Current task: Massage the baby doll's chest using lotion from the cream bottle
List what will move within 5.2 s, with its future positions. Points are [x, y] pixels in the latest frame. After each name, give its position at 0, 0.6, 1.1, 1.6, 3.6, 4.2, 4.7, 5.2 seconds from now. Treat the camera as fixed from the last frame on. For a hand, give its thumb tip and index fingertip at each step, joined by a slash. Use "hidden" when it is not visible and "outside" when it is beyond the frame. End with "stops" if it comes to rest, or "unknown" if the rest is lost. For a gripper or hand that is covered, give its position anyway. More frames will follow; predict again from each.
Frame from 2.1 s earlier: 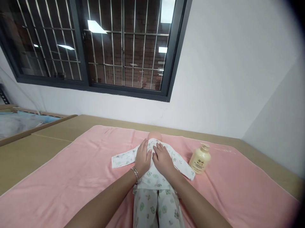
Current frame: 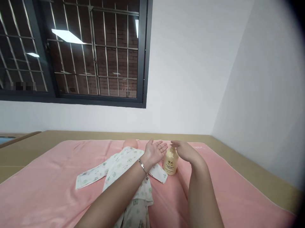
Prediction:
left hand: [154, 138]/[162, 141] [154, 141]/[164, 145] [129, 150]/[139, 150] [105, 150]/[118, 144] [112, 151]/[133, 150] [97, 144]/[117, 141] [106, 143]/[122, 139] [111, 145]/[127, 140]

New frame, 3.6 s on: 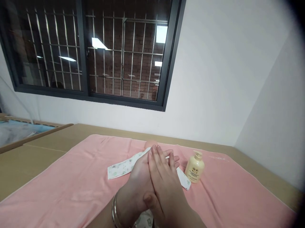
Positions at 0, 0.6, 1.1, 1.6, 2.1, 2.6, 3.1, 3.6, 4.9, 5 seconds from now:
left hand: [156, 147]/[171, 149] [140, 139]/[154, 139] [148, 139]/[159, 138] [154, 142]/[166, 139] [155, 143]/[165, 138] [158, 145]/[166, 139] [166, 146]/[181, 143] [143, 138]/[155, 135] [137, 144]/[141, 145] [138, 145]/[143, 146]
right hand: [138, 198]/[148, 154] [129, 208]/[141, 159] [134, 198]/[146, 156] unknown

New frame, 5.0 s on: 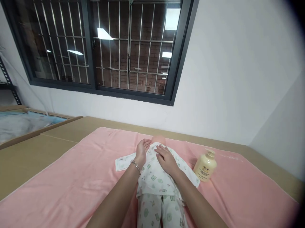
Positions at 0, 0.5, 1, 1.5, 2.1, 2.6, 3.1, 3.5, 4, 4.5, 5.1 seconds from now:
left hand: [145, 140]/[150, 140] [155, 145]/[158, 146] [156, 149]/[159, 147] [154, 148]/[157, 146] [156, 152]/[155, 146] [158, 153]/[160, 151] [156, 154]/[159, 147] [156, 153]/[157, 148] [157, 152]/[160, 149] [157, 152]/[157, 147] [157, 153]/[159, 153]
right hand: [159, 154]/[155, 150] [159, 155]/[155, 148] [160, 154]/[156, 147] [158, 155]/[154, 147] [162, 152]/[161, 148] [163, 153]/[163, 156] [163, 153]/[161, 146] [163, 153]/[162, 149] [165, 154]/[161, 150] [165, 154]/[162, 148] [164, 154]/[165, 156]

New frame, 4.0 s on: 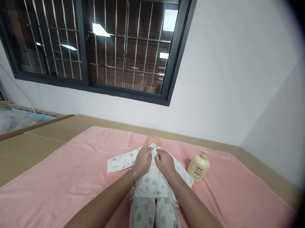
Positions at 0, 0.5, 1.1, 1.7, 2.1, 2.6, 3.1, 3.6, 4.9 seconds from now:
right hand: [159, 155]/[155, 151] [159, 155]/[156, 149] [158, 155]/[159, 157] [158, 154]/[157, 148] [158, 154]/[157, 148] [157, 154]/[157, 148] [155, 154]/[156, 147] [156, 155]/[156, 148] [156, 155]/[157, 151]

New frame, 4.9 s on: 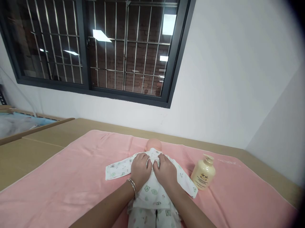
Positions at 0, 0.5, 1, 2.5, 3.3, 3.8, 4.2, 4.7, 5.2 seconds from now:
left hand: [148, 160]/[151, 159] [149, 159]/[151, 153] [148, 159]/[149, 154] [148, 160]/[150, 160] [149, 160]/[153, 158] stops

